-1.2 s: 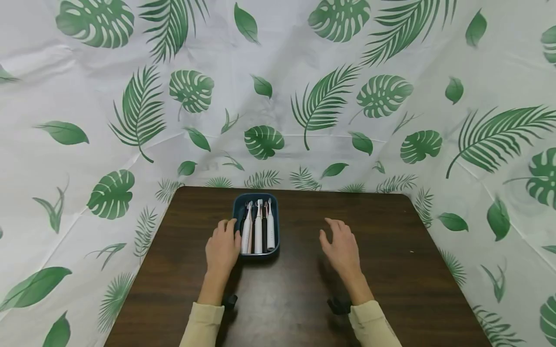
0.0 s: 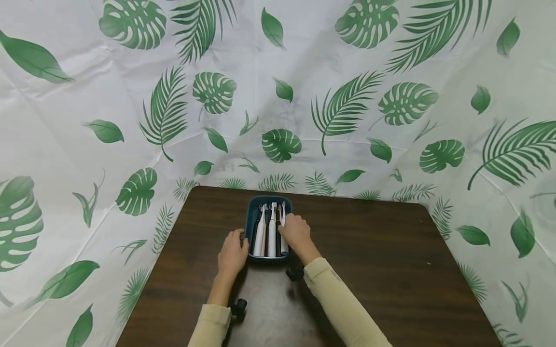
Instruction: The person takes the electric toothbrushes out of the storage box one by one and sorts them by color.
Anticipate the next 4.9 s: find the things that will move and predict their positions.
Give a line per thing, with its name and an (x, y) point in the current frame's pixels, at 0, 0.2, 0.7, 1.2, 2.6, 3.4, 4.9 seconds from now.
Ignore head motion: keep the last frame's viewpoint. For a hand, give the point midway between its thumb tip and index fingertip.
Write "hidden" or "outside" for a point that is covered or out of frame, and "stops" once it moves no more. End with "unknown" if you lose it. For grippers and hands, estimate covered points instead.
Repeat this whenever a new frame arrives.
white electric toothbrush: (284, 233) (284, 233) (282, 232) (284, 223) (310, 201) stops
right hand: (285, 227) (285, 227) (283, 228) (287, 223) (311, 199) (311, 204) (278, 226)

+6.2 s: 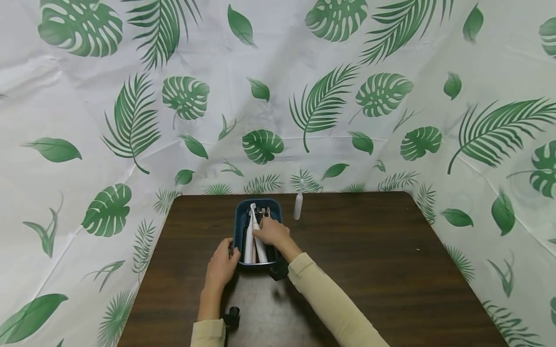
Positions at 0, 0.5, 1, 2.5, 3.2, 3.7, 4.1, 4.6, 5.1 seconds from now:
white electric toothbrush: (258, 236) (257, 235) (255, 233) (270, 216) (289, 212) (297, 209) stops
right hand: (262, 232) (258, 227) (254, 226) (268, 206) (289, 203) (299, 207) (301, 209) (301, 211) (300, 214)

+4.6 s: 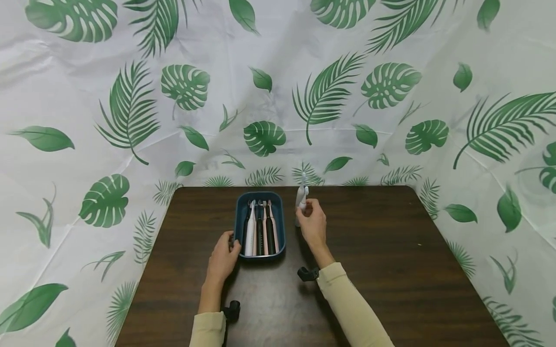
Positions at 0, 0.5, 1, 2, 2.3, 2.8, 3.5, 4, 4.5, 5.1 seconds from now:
right hand: (303, 205) (302, 208) (302, 209) (282, 222) (268, 221) (253, 221) (252, 226) (252, 226) (252, 220) (252, 216)

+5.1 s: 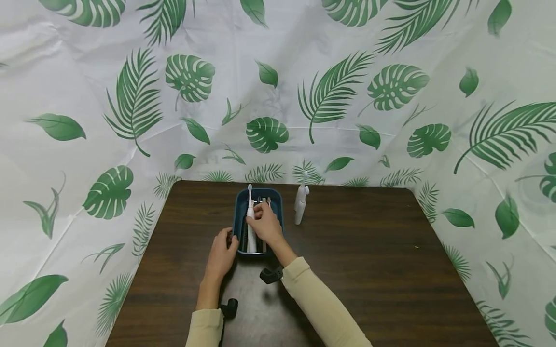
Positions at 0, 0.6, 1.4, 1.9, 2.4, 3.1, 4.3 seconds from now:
white electric toothbrush: (251, 222) (261, 212) (278, 210) (291, 212) (299, 217) (303, 220) (303, 220)
right hand: (253, 213) (263, 203) (280, 203) (295, 207) (302, 215) (304, 219) (306, 224)

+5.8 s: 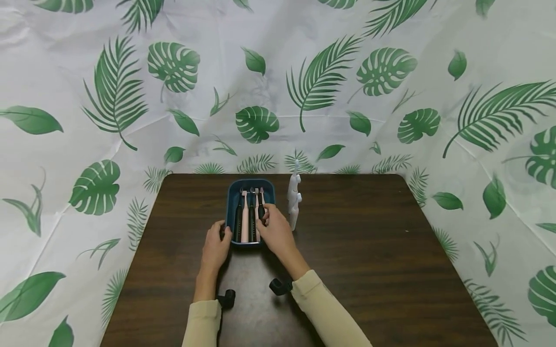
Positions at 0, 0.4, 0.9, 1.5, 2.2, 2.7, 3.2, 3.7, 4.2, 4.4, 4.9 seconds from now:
black electric toothbrush: (261, 212) (261, 212) (263, 206) (263, 206) (263, 207) (263, 205) (265, 204) (274, 207) (289, 214) (297, 216) (314, 209)
right hand: (263, 212) (262, 214) (265, 212) (262, 219) (263, 213) (263, 206) (264, 206) (273, 210) (288, 219) (296, 220) (313, 214)

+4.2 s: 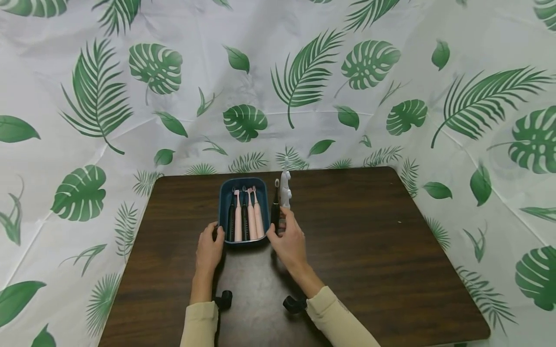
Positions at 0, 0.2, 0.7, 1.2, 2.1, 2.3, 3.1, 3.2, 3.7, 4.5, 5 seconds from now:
black electric toothbrush: (275, 211) (283, 213) (302, 205) (309, 195) (305, 184) stops
right hand: (278, 216) (286, 217) (303, 210) (310, 199) (307, 186) (308, 185) (306, 184) (309, 185) (318, 200) (247, 219) (245, 216)

